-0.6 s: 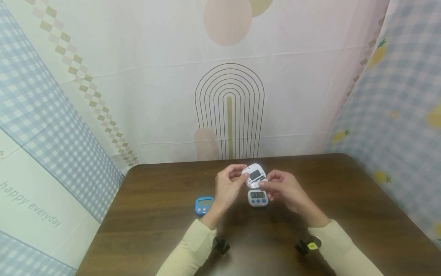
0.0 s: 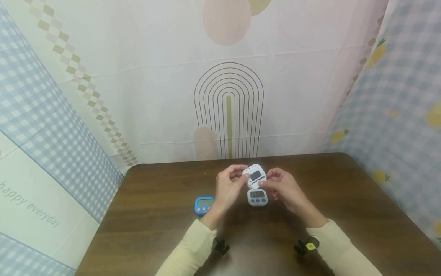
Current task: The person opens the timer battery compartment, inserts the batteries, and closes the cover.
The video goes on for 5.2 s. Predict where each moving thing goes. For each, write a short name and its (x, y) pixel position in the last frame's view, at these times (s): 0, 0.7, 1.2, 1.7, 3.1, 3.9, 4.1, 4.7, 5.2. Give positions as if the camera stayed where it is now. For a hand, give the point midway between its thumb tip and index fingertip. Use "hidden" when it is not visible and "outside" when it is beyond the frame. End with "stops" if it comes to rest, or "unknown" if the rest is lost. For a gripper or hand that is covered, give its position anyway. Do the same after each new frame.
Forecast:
right hand: (264, 180) (263, 180) (263, 180) (262, 180) (259, 179) (256, 181) (256, 179) stops

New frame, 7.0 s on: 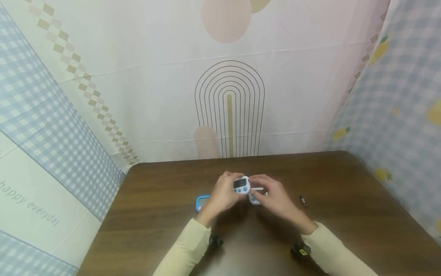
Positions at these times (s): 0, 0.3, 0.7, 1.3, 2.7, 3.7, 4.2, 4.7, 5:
white digital timer: (241, 185) (240, 191) (237, 195) (237, 197) stops
blue digital timer: (203, 203) (203, 203) (203, 203) (203, 203) hidden (222, 190) (233, 180) (244, 180) (249, 180)
left hand: (245, 185) (244, 191) (240, 197) (239, 199) (219, 202) (228, 190) (241, 177) (251, 179) (254, 180)

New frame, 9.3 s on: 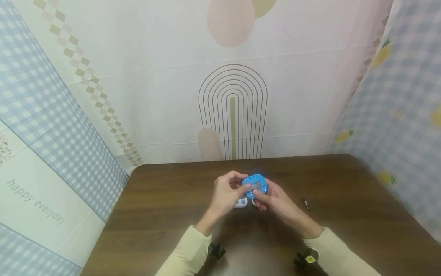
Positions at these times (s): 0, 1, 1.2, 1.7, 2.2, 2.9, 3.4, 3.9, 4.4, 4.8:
blue digital timer: (255, 186) (252, 184) (250, 181) (245, 178) stops
blue battery cover: (258, 192) (257, 192) (256, 190) (257, 190) (249, 206) (252, 218) (257, 226) stops
left hand: (251, 181) (248, 178) (246, 177) (241, 173) stops
right hand: (253, 188) (252, 190) (254, 186) (255, 188) (252, 204) (256, 216) (262, 225) (262, 227) (263, 223) (270, 212)

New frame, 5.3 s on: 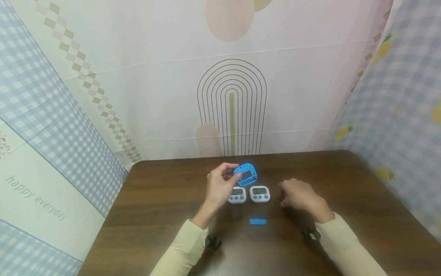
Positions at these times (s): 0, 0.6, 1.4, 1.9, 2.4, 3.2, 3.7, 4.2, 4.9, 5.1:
right hand: (283, 201) (294, 197) (306, 192) (305, 194) (298, 191) (283, 191) (276, 185) (271, 181) (264, 178) (262, 180)

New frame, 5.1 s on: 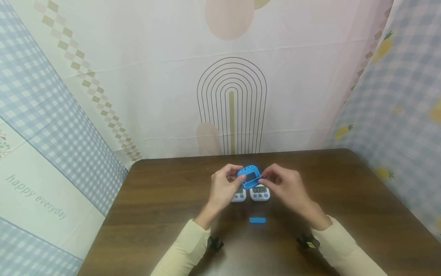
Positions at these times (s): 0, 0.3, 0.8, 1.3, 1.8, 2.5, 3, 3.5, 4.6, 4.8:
right hand: (262, 179) (261, 182) (256, 185) (253, 191) (252, 190) (250, 187) (254, 179) stops

